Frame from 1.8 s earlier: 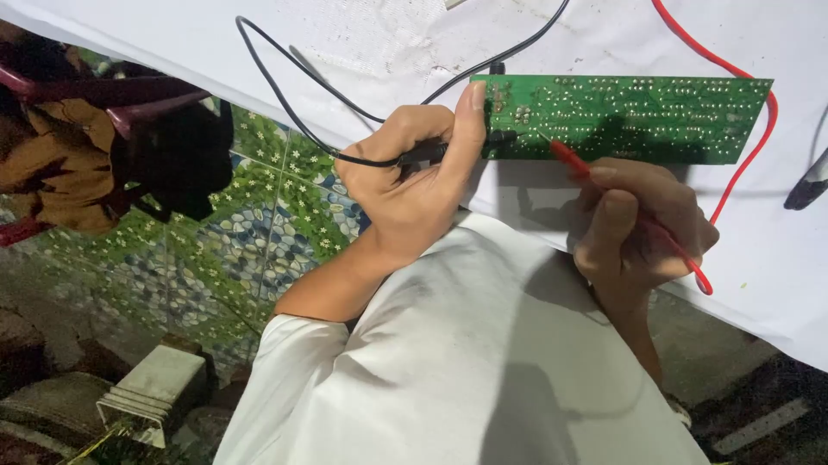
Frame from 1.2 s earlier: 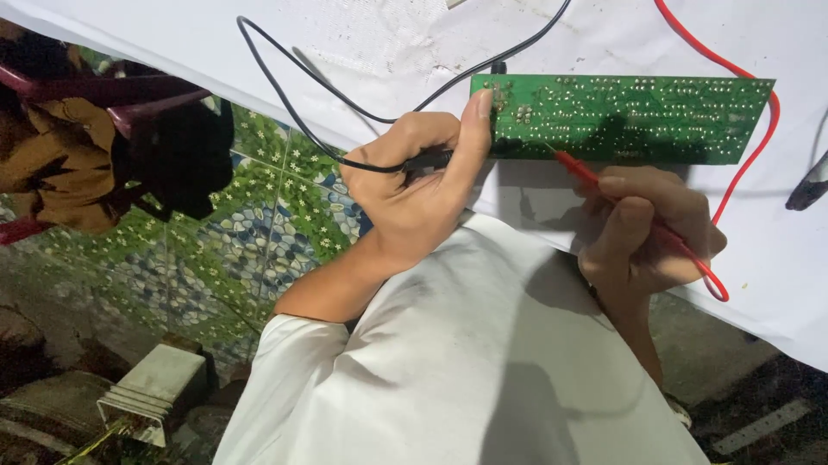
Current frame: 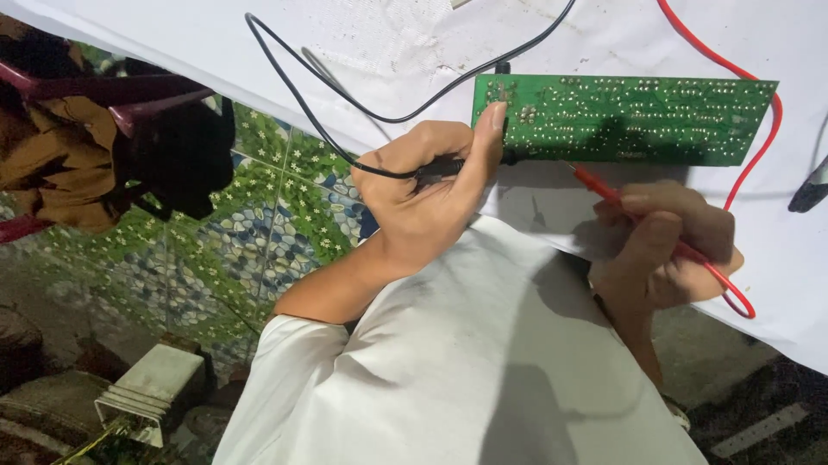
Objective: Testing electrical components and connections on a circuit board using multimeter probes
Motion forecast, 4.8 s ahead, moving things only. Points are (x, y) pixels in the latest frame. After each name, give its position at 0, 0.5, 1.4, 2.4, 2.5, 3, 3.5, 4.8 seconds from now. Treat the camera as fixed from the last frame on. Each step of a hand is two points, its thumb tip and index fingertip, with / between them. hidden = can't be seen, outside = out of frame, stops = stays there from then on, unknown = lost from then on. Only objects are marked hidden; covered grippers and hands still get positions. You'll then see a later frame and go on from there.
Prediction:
red multimeter probe: (634, 214) (634, 208) (641, 208) (641, 203) (640, 204) (642, 201) (640, 197) (667, 163)
black multimeter probe: (455, 165) (468, 167) (476, 163) (487, 160) (487, 160) (487, 157) (488, 152) (508, 120)
left hand: (427, 135)/(474, 113) (510, 116)/(468, 176) (522, 114)/(499, 156) (536, 114)/(510, 157) (535, 113)/(513, 154) (534, 111)/(507, 158) (538, 101)/(493, 163) (566, 60)/(542, 113)
right hand: (671, 209)/(642, 207) (666, 204)/(637, 197) (680, 203)/(651, 192) (677, 196)/(645, 186) (675, 194)/(643, 186) (679, 196)/(649, 188) (673, 193)/(648, 185) (685, 153)/(667, 139)

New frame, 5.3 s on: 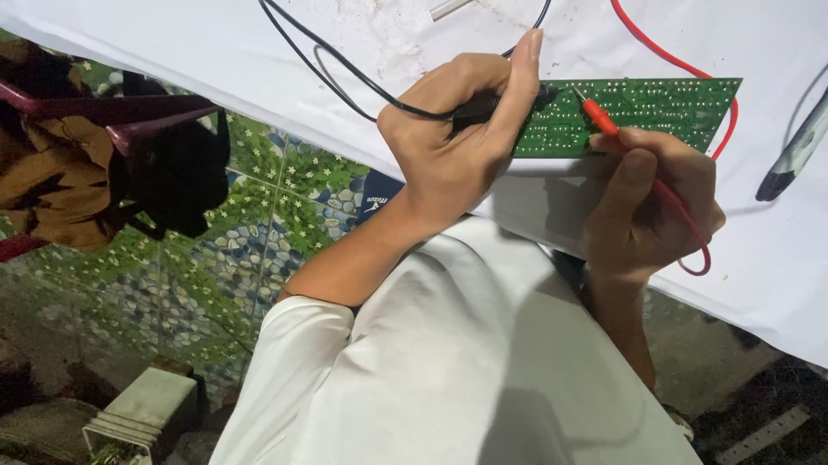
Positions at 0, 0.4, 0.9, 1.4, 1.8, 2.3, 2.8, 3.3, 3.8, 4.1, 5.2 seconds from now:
red multimeter probe: (633, 159) (636, 155) (639, 156) (641, 159) (644, 158) (654, 159) (654, 158) (655, 157) (670, 156) (666, 154) (682, 152)
black multimeter probe: (488, 110) (495, 107) (505, 109) (507, 108) (518, 102) (529, 102) (535, 98) (535, 99) (544, 104) (546, 103) (558, 99)
left hand: (535, 49)/(522, 99) (543, 46)/(526, 99) (554, 49)/(532, 100) (558, 49)/(533, 101) (567, 42)/(545, 93) (579, 40)/(558, 90) (586, 38)/(558, 92) (584, 38)/(559, 95) (599, 39)/(564, 98) (598, 38)/(564, 95) (617, 35)/(580, 92)
right hand: (648, 151)/(636, 147) (653, 149)/(639, 141) (658, 151)/(645, 145) (663, 154)/(649, 154) (667, 150)/(650, 151) (680, 155)/(658, 151) (678, 153)/(657, 146) (682, 151)/(661, 149) (697, 152)/(675, 147) (693, 150)/(673, 147) (709, 148)/(688, 146)

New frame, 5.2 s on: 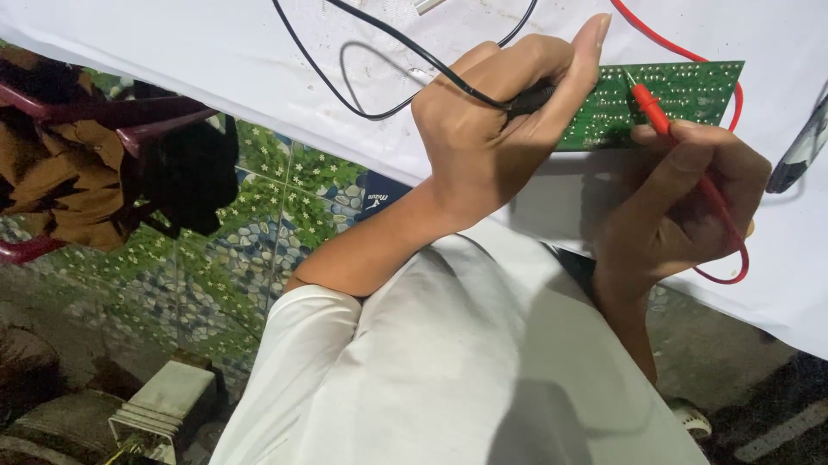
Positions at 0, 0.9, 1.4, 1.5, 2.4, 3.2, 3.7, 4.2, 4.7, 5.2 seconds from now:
red multimeter probe: (678, 147) (673, 147) (684, 149) (685, 149) (705, 156) (713, 155) (709, 154) (710, 152) (723, 154) (724, 153)
black multimeter probe: (540, 97) (548, 96) (553, 97) (558, 96) (562, 102) (584, 101) (590, 96) (617, 85) (641, 86) (637, 83)
left hand: (596, 28)/(562, 88) (603, 26)/(565, 87) (615, 28)/(578, 89) (621, 23)/(577, 87) (629, 28)/(579, 97) (644, 25)/(591, 99) (654, 21)/(598, 91) (682, 4)/(620, 88) outside/(634, 87) outside/(636, 79)
right hand: (706, 143)/(685, 141) (698, 140)/(681, 138) (709, 144)/(689, 139) (710, 143)/(691, 139) (739, 152)/(715, 147) (740, 146)/(711, 145) (739, 147)/(708, 148) (740, 143)/(708, 146) (755, 147)/(729, 142) (753, 145)/(728, 143)

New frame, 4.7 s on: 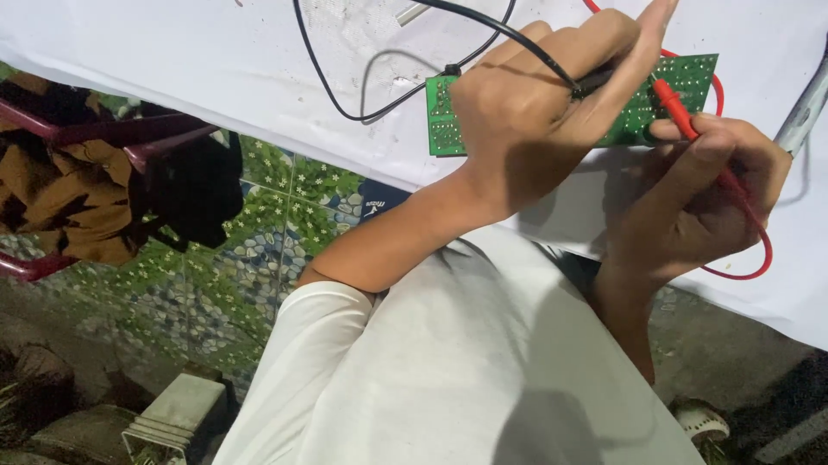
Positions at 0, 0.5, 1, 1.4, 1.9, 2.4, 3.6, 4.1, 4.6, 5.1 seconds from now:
red multimeter probe: (699, 143) (699, 143) (699, 142) (705, 139) (701, 141) (706, 138) (713, 138) stops
black multimeter probe: (602, 80) (599, 77) (597, 79) (606, 79) (607, 77) (609, 76) (625, 73) (637, 75) stops
left hand: outside/(596, 81) outside/(600, 74) outside/(608, 56) outside/(597, 84) outside/(597, 84) outside/(618, 60) (618, 33)/outside (673, 37)/(696, 1) (660, 41)/(690, 14) (665, 48)/outside
right hand: (727, 135)/(705, 132) (724, 133)/(703, 133) (727, 132)/(702, 131) (734, 132)/(709, 131) (729, 133)/(702, 130) (735, 134)/(713, 134) (743, 135)/(718, 129) (748, 138)/(724, 130) stops

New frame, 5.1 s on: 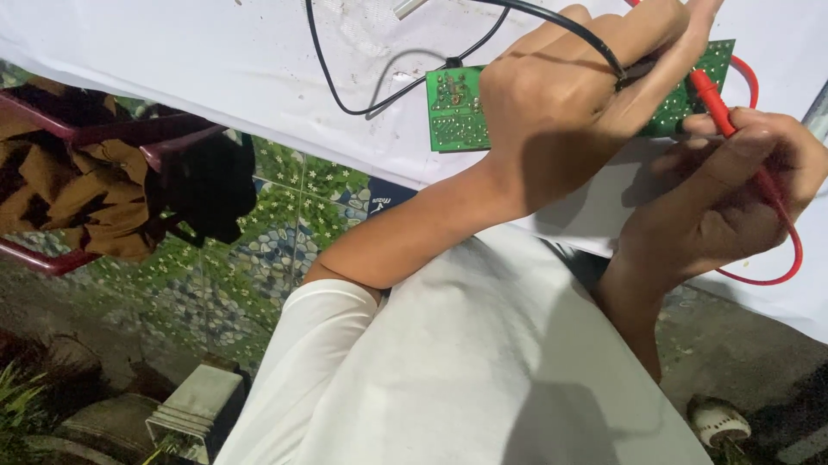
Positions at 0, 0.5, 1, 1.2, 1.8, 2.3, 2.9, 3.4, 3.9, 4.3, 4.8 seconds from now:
red multimeter probe: (732, 136) (730, 138) (725, 137) (725, 138) (705, 141) (701, 142) (681, 164) (672, 188) (714, 163) (748, 114) (735, 102)
black multimeter probe: (643, 68) (637, 68) (631, 72) (623, 73) (595, 78) (575, 82) (548, 120) (527, 137) (529, 127) (536, 112) (542, 95)
left hand: (677, 38)/outside outside outside/(642, 48) outside/(620, 76) outside/(582, 90) (646, 0)/(599, 76) (613, 56)/(567, 115) (588, 94)/(555, 137) (587, 78)/(562, 122) (602, 54)/(573, 105) (620, 27)/(567, 86)
right hand: (770, 134)/(741, 128) (767, 138)/(736, 136) (759, 135)/(729, 137) (759, 134)/(732, 134) (738, 137)/(713, 133) (737, 140)/(707, 147) (683, 138)/(670, 136) (674, 160)/(662, 148) (708, 134)/(676, 124) (744, 83)/(696, 97) (718, 79)/(704, 90)

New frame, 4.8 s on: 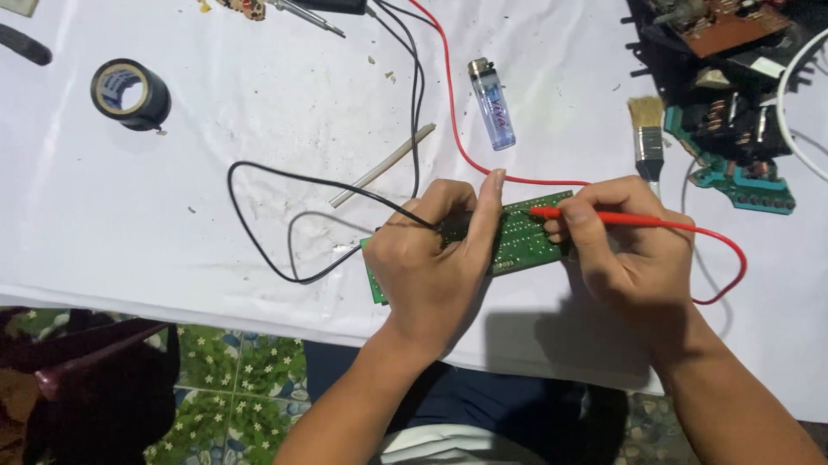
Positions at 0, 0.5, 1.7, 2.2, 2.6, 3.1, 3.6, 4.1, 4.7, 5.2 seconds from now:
black multimeter probe: (457, 229) (445, 228) (431, 248) (426, 235) (443, 228) (467, 219) (465, 218) (464, 217) stops
left hand: (494, 177)/(473, 220) (480, 177)/(465, 222) (476, 206)/(450, 240) (461, 190)/(441, 238) (478, 180)/(456, 227) (502, 171)/(479, 217) (499, 173)/(476, 221) stops

